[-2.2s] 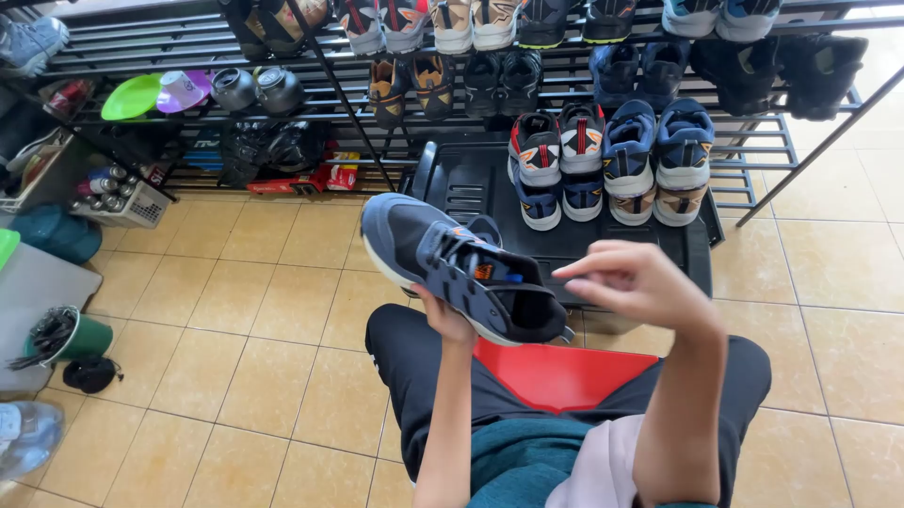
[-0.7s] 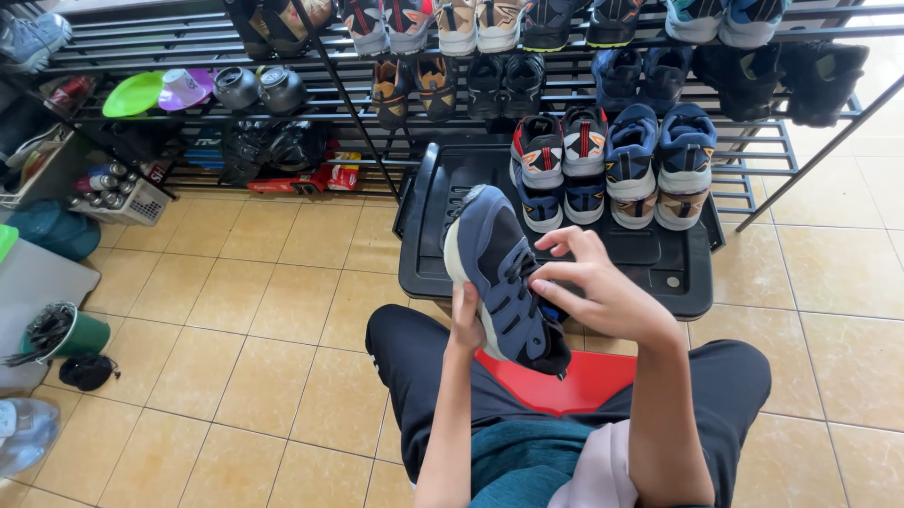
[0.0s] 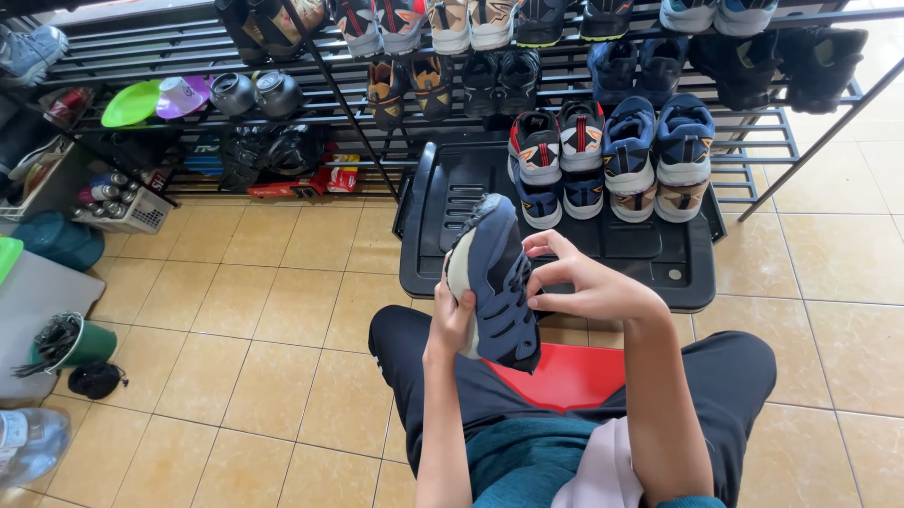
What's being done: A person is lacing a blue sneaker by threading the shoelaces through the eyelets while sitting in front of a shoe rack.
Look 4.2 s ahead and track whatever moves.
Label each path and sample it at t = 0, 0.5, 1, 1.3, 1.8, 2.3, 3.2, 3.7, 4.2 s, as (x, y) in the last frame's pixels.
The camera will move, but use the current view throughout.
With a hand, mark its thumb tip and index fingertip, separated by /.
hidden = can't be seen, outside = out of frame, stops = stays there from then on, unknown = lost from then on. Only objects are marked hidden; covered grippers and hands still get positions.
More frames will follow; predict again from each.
blue and black sneaker: (493, 285) (489, 288) (478, 290) (453, 292) (436, 302) (458, 288) (498, 295) (498, 295) (488, 281)
black shoelace: (525, 277) (525, 287) (529, 279) (527, 267) (525, 257) (535, 241) (529, 285) (528, 285) (527, 274)
left hand: (465, 286)/(462, 237) (475, 307)/(467, 243) (428, 276)/(464, 259) (412, 268)/(443, 261) (442, 306)/(467, 295) (470, 287)/(485, 266) (465, 272)/(494, 256) (464, 276)/(491, 265) (434, 285)/(469, 254)
right hand: (530, 304)/(532, 309) (525, 306)/(543, 306) (600, 231)/(608, 264) (684, 208)/(691, 243) (795, 202)/(783, 227) (801, 197)/(795, 194) (549, 295)/(537, 288) (549, 295)/(537, 287) (543, 289)/(539, 274)

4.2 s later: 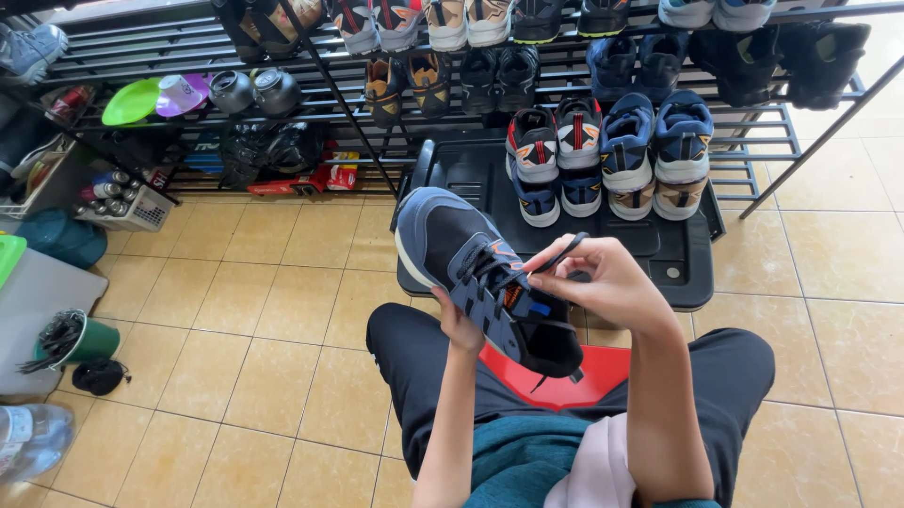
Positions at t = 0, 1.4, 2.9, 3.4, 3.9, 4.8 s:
blue and black sneaker: (480, 279) (461, 272) (471, 274) (439, 274) (462, 275) (479, 285)
black shoelace: (516, 272) (487, 250) (522, 252) (526, 258) (492, 266) (503, 283)
left hand: (426, 283)/(461, 252) (428, 284)/(434, 250) (428, 278)/(446, 257) (400, 296)/(417, 256) (420, 297)/(430, 258) (434, 306)/(448, 268)
right hand: (532, 288)/(527, 273) (514, 249)/(506, 255) (630, 219)/(619, 219) (708, 220)/(697, 227) (554, 275)/(542, 284) (546, 266)/(537, 252)

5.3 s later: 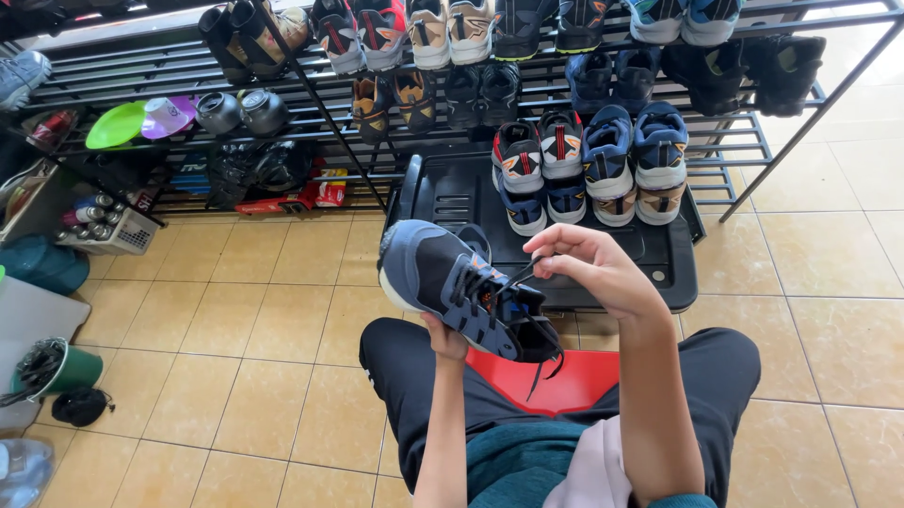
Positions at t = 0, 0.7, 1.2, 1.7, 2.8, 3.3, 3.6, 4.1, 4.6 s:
blue and black sneaker: (465, 289) (450, 290) (465, 294) (459, 294) (454, 294) (454, 297) (450, 287) (457, 278) (447, 278)
black shoelace: (503, 284) (488, 303) (499, 299) (495, 292) (491, 306) (494, 293) (484, 275) (467, 246) (462, 248)
left hand: (422, 310)/(441, 271) (408, 311)/(423, 272) (414, 302)/(436, 270) (418, 289)/(432, 264) (406, 300)/(435, 272) (415, 293)/(427, 265) (393, 291)/(427, 260) (410, 276)/(430, 251) (409, 273)/(440, 246)
right hand: (540, 262)/(526, 249) (522, 298)/(531, 314) (524, 302)/(525, 297) (520, 291)/(511, 280) (531, 292)/(540, 309) (520, 259)/(505, 256) (520, 243)/(509, 235) (505, 265)/(486, 260) (490, 261)/(481, 265)

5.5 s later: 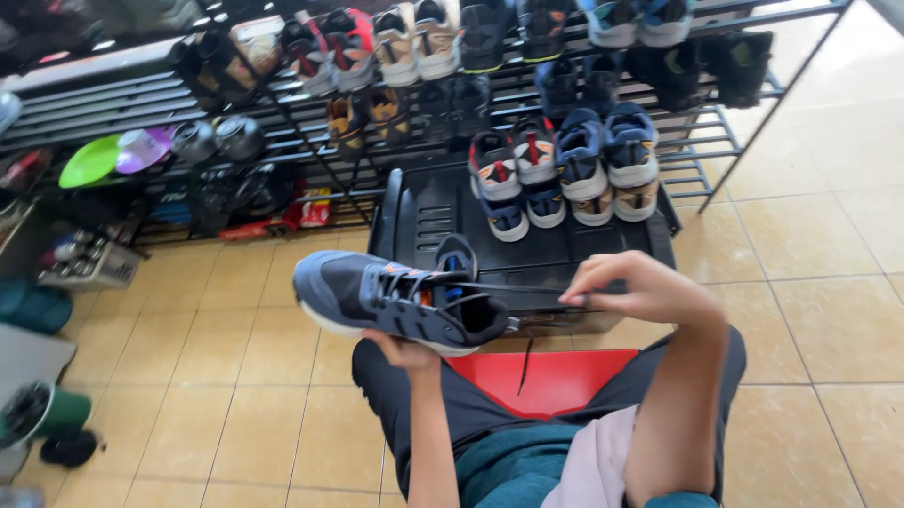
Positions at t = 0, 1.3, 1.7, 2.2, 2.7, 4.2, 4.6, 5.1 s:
blue and black sneaker: (400, 301) (417, 308) (421, 312) (416, 312) (437, 310) (435, 301) (432, 301) (426, 301)
black shoelace: (459, 285) (448, 324) (492, 316) (512, 306) (445, 305) (456, 291) stops
left hand: (367, 321)/(387, 278) (373, 324)/(393, 282) (374, 328)/(394, 288) (377, 315)/(407, 281) (390, 312)/(418, 284) (396, 329)/(409, 289) (394, 326)/(401, 288) (388, 326)/(391, 288)
right hand: (575, 304)/(562, 307) (500, 312)/(520, 337) (631, 268)/(611, 268) (697, 232)/(700, 263) (645, 237)/(641, 251) (496, 312)/(495, 281) (502, 301)/(496, 294) (511, 292)/(515, 301)

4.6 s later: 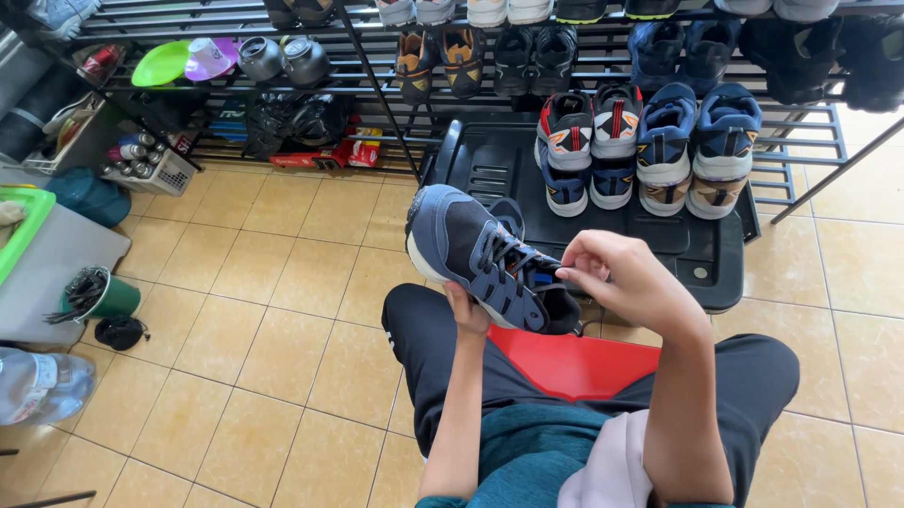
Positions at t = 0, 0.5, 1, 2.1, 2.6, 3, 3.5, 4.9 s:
blue and black sneaker: (486, 262) (480, 261) (486, 265) (473, 261) (476, 254) (465, 258) (448, 260) (444, 258)
black shoelace: (521, 258) (525, 260) (534, 271) (550, 220) (505, 240) (491, 232) (473, 234) (441, 240)
left hand: (443, 280)/(456, 243) (438, 278)/(446, 241) (432, 263)/(463, 233) (427, 260)/(464, 234) (425, 256)/(451, 231) (430, 260)/(449, 232) (418, 261)/(418, 242) (409, 278)/(416, 239)
right hand: (570, 276)/(565, 268) (582, 269)/(583, 278) (604, 258)/(605, 283) outside (555, 241)/(557, 228) (508, 257)/(511, 245) (503, 255)/(506, 234) (679, 261)/(678, 272)

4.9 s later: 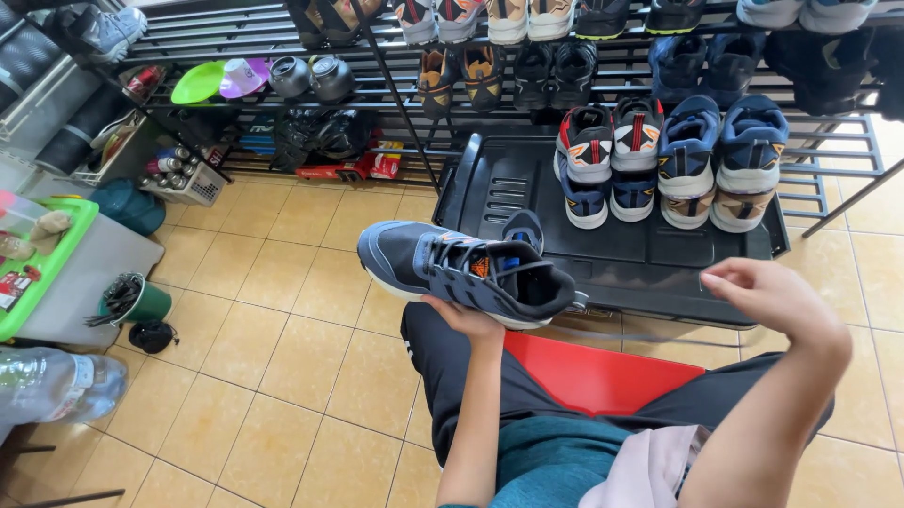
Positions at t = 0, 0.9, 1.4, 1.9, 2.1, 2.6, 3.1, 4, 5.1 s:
blue and black sneaker: (466, 272) (468, 271) (471, 266) (526, 273) (542, 271) (616, 262) (654, 232) (660, 280) (783, 296)
black shoelace: (463, 254) (503, 239) (514, 267) (527, 263) (546, 257) (619, 237) (609, 247) (608, 296) (603, 279)
left hand: (432, 291)/(439, 253) (466, 292)/(447, 266) (447, 273)/(458, 246) (491, 243)/(499, 239) (512, 234)/(517, 231) (570, 237)/(575, 225) (564, 299)/(576, 297) (594, 309)/(601, 313) (453, 296)/(456, 306)
right hand: (705, 278)/(704, 289) (542, 272)/(547, 268) (551, 301)/(546, 295) (556, 231)/(549, 237) (561, 220)/(543, 226) (663, 217)/(629, 220) (666, 230)/(660, 212) (688, 275)/(659, 268) (839, 297)/(834, 287)

